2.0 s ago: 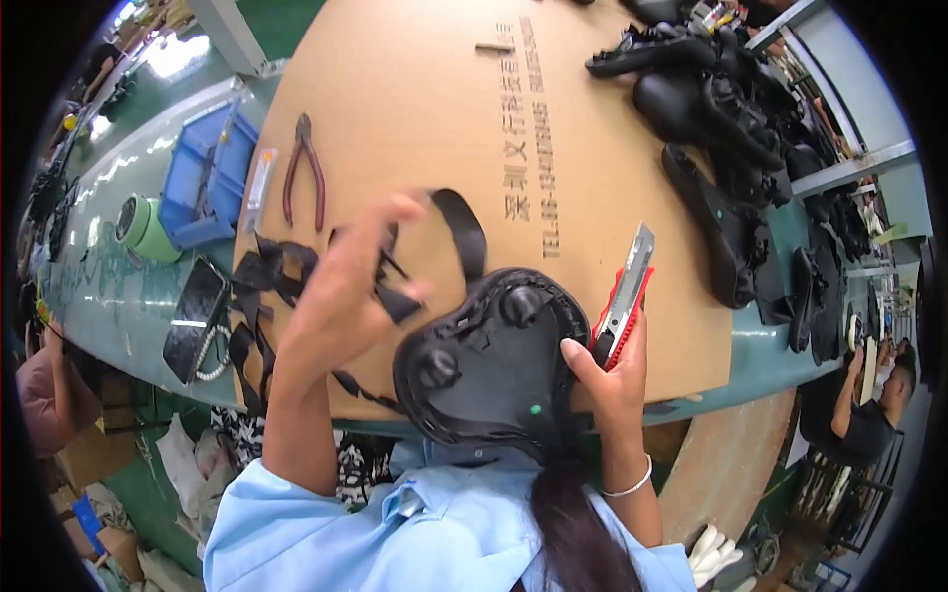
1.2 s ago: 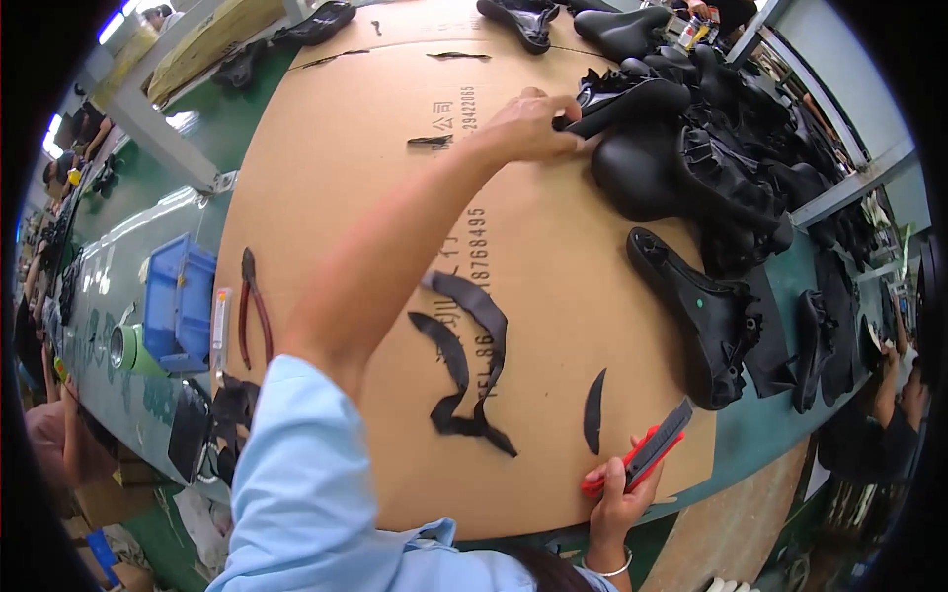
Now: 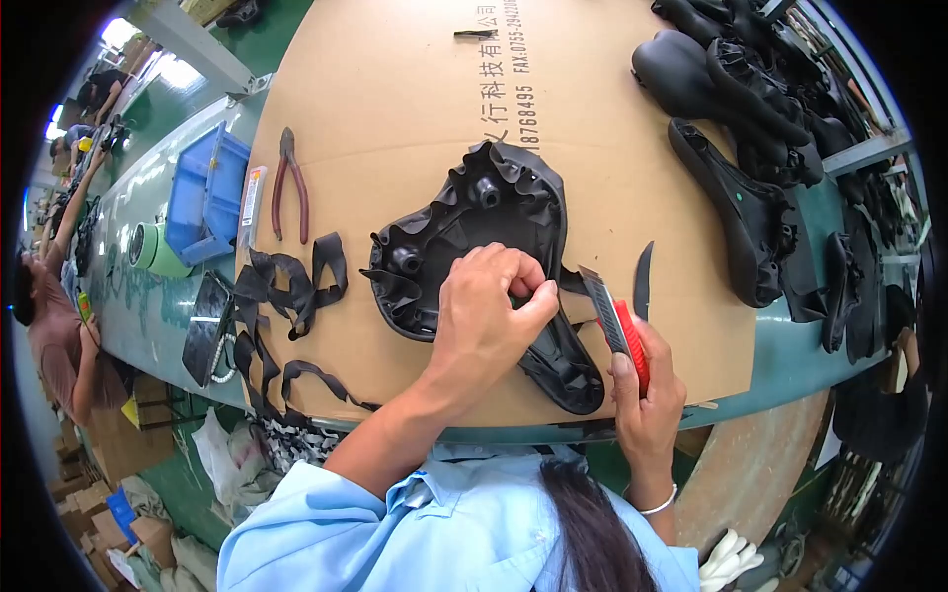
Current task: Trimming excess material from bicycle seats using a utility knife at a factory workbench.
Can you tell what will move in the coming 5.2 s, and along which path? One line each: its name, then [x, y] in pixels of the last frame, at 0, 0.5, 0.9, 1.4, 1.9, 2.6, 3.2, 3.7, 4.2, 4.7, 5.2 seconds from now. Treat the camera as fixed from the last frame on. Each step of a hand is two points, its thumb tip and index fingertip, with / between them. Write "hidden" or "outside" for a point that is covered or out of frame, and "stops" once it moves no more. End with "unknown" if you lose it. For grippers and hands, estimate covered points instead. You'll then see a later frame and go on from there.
red utility knife: [618, 334] [609, 365] [646, 439] [575, 380] [681, 380] [546, 419] [537, 277] [534, 224] [617, 326] [592, 350] [587, 367]
black bicycle seat: [481, 259] [462, 269] [449, 284] [459, 283] [471, 293] [482, 310] [480, 283] [537, 354] [497, 321] [454, 314] [441, 323]
left hand: [547, 291]/[530, 295] [545, 319]/[527, 321] [547, 403]/[540, 389] [508, 321]/[508, 310] [536, 330]/[527, 320] [578, 293]/[566, 293] [392, 197]/[395, 183] [532, 304]/[481, 301] [543, 335]/[527, 343] [532, 341]/[523, 351] [497, 332]/[500, 356]
right hand: [612, 355]/[630, 316] [624, 390]/[618, 340] [637, 459]/[659, 416] [602, 415]/[566, 374] [674, 411]/[686, 353] [547, 438]/[570, 372] [502, 313]/[531, 284] [516, 260]/[542, 233] [606, 354]/[613, 325] [626, 387]/[590, 337] [617, 413]/[596, 355]

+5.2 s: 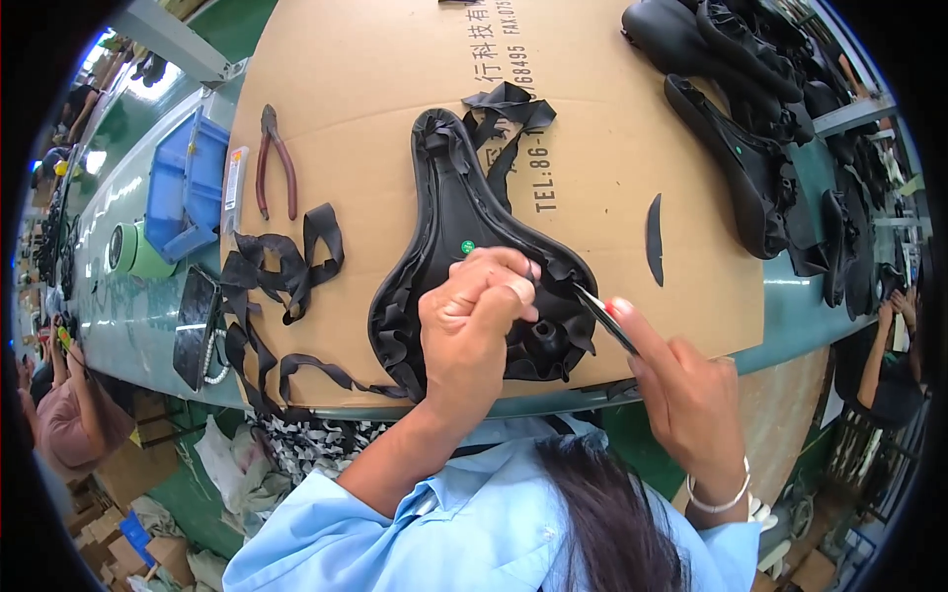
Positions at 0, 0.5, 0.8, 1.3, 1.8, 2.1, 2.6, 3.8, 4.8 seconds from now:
red utility knife: [612, 326] [626, 246] [607, 283] [567, 313] [570, 260] [578, 264] [564, 313] [629, 353] [776, 287]
black bicycle seat: [474, 274] [461, 215] [473, 212] [473, 179] [430, 174] [427, 181] [445, 167] [486, 365] [257, 2]
black trim strip: hidden hidden [584, 107] outside [498, 128] [470, 98] [392, 52] [506, 217] [365, 185]
left hand: [518, 291]/[523, 319] [563, 214]/[536, 201] [568, 130]/[559, 148] outside [508, 165]/[494, 147] [514, 131]/[491, 125] [406, 25]/[422, 48] [576, 269]/[566, 284] [340, 48]/[339, 46]
right hand: [645, 372]/[622, 311] [650, 278]/[635, 219] [604, 308]/[611, 242] [566, 333]/[588, 261] [577, 278]/[566, 221] [585, 292]/[582, 225] [563, 341]/[571, 269] [671, 405]/[648, 339] [749, 285]/[779, 255]

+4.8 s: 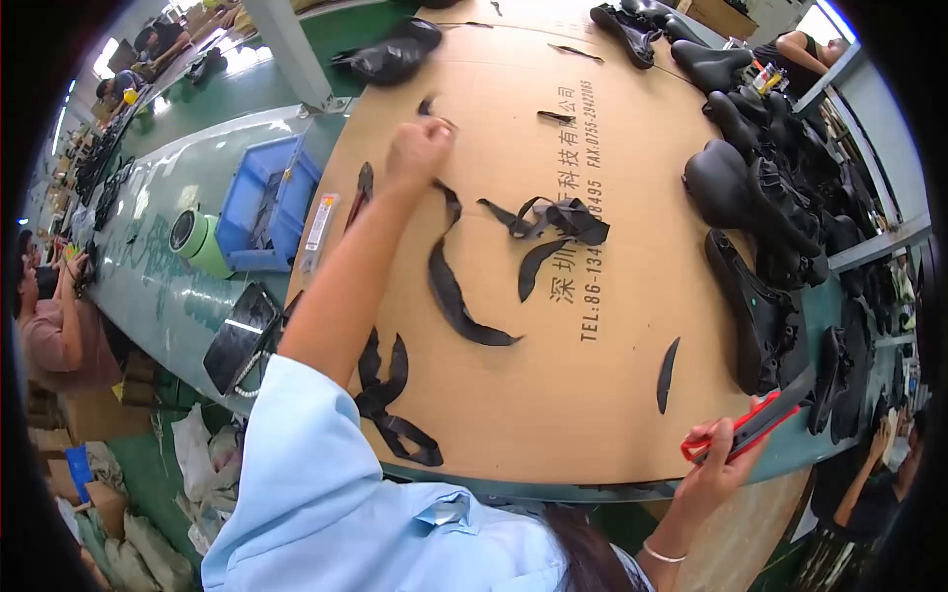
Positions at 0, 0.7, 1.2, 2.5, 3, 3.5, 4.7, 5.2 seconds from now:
red utility knife: [752, 422] [719, 450] [668, 392] [635, 430] [645, 461] [645, 500] [690, 454] [595, 472]
black bicycle seat: [758, 314] [761, 325] [632, 335] [573, 356] [570, 343] [589, 364] [566, 358] [568, 370]
black trim strip: [449, 274] [463, 348] stops
left hand: [451, 133]/[449, 129] [722, 299]/[762, 274] [595, 422]/[577, 361] [603, 404]/[594, 400] [618, 433]/[602, 421] [624, 362]/[620, 389] [587, 400]/[582, 393] [627, 381]/[619, 374]
right hand: [730, 419]/[761, 397] [705, 446]/[722, 432] [645, 407]/[662, 382] [640, 450]/[646, 406] [661, 490]/[657, 449] [635, 508]/[658, 472] [684, 477]/[694, 435] [596, 477]/[613, 431]

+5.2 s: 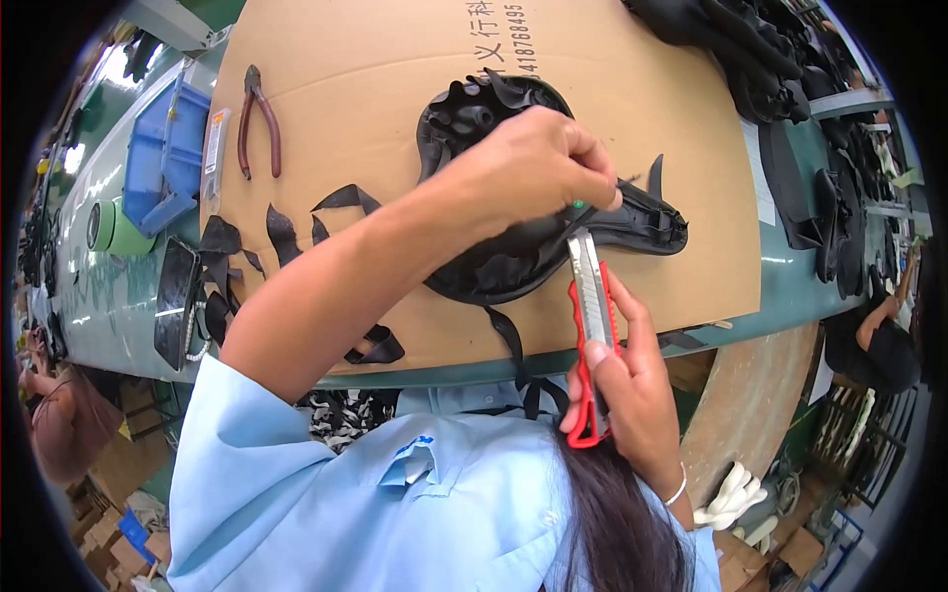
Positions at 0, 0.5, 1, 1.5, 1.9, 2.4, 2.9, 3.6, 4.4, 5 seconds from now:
red utility knife: [592, 333] [621, 278] [620, 180] [577, 264] [608, 204] [611, 189] [626, 238] [613, 230] [597, 229] [647, 209]
black bicycle seat: [518, 200] [513, 209] [442, 193] [440, 196] [438, 159] [491, 157] [519, 173] [492, 167] [456, 159] [485, 212]
black trim strip: hidden hidden hidden hidden hidden [567, 106] [557, 78] [555, 109] [553, 134] [408, 109]
left hand: [603, 206]/[591, 199] [536, 150]/[531, 129] [524, 227]/[501, 225] [513, 215]/[508, 217] [531, 203]/[512, 211] [573, 92]/[548, 106] [583, 87]/[555, 96] [541, 142]/[528, 124] [547, 123]/[513, 120] [389, 74]/[450, 104]
right hand: [595, 339]/[602, 276] [589, 299]/[601, 253] [611, 216]/[613, 177] [622, 326]/[591, 247] [657, 253]/[626, 184] [630, 230]/[627, 161] [639, 272]/[652, 210] [632, 260]/[623, 192] [599, 246]/[592, 187] [662, 236]/[653, 179]

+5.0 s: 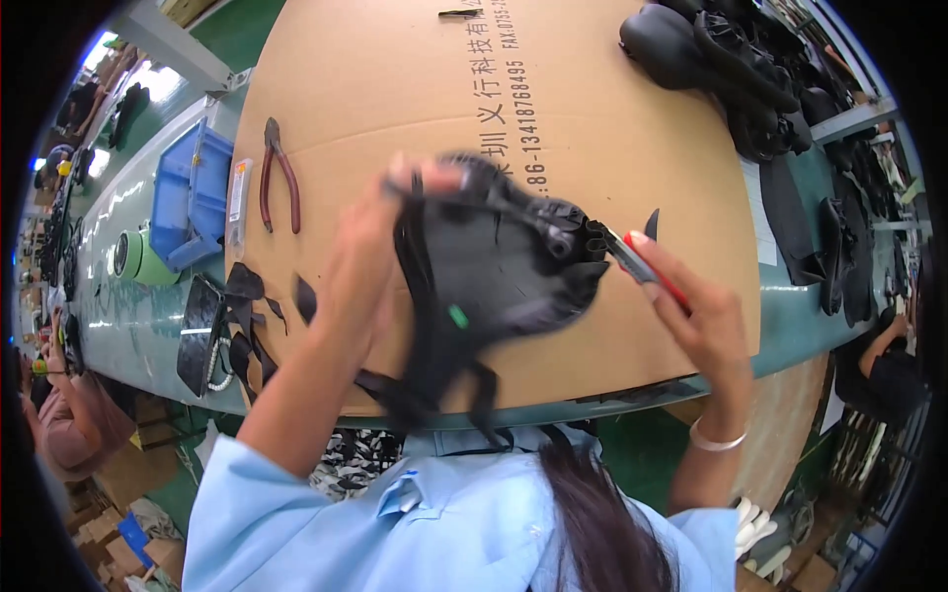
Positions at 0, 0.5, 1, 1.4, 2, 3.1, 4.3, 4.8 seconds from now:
red utility knife: [640, 266] [603, 358] [618, 398] [632, 324] [687, 302] [642, 311] [571, 282] [623, 344]
black bicycle seat: [481, 281] [448, 376] [479, 387] [485, 385] hidden hidden hidden hidden
black bicycle seat: [745, 62] [745, 62] [745, 62] [745, 62] [745, 62] [511, 266] [468, 262] [490, 238]
black trim strip: [407, 189] [338, 132] [488, 190] [472, 312] [515, 393] stops
left hand: [390, 149]/[449, 175] [376, 172]/[372, 153] [498, 148]/[492, 191] [484, 339]/[474, 259] [578, 144]/[578, 130] [521, 171]/[492, 170] [516, 265]/[499, 272] [561, 295]/[541, 289]
right hand: [655, 292]/[645, 237] [642, 396]/[615, 338] [620, 436]/[632, 378] [616, 354]/[626, 316] [682, 305]/[671, 289] [622, 329]/[626, 309] [610, 321]/[595, 261] [663, 379]/[631, 334]

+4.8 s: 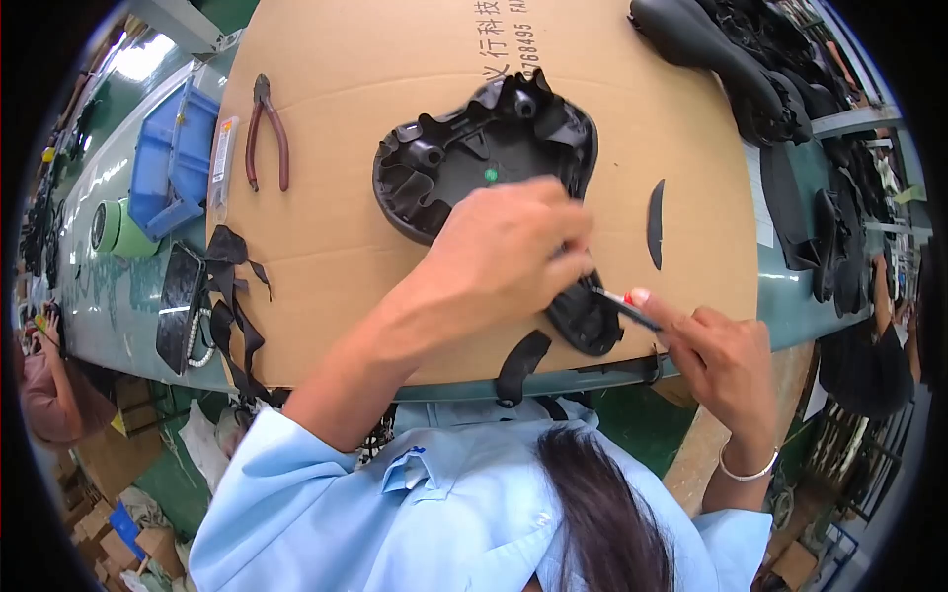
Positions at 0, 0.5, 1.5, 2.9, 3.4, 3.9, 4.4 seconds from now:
red utility knife: [633, 311] [677, 368] [700, 314] [631, 263] [586, 336] [593, 210] [571, 288]
black bicycle seat: [504, 192] [509, 191] [500, 235] [438, 247] [438, 260] [415, 217] [458, 177]
black trim strip: hidden hidden hidden hidden [520, 289] [528, 189] [532, 1]
left hand: [574, 256]/[553, 250] [583, 361]/[584, 334] [555, 261]/[547, 252] [525, 262]/[500, 259] [503, 247]/[497, 270] [518, 176]/[491, 157] outside
right hand: [670, 349]/[641, 300] [664, 383]/[680, 335] [688, 345]/[697, 283] [634, 287]/[642, 224] [617, 390]/[591, 327] [611, 239]/[586, 175] [566, 317]/[588, 252]

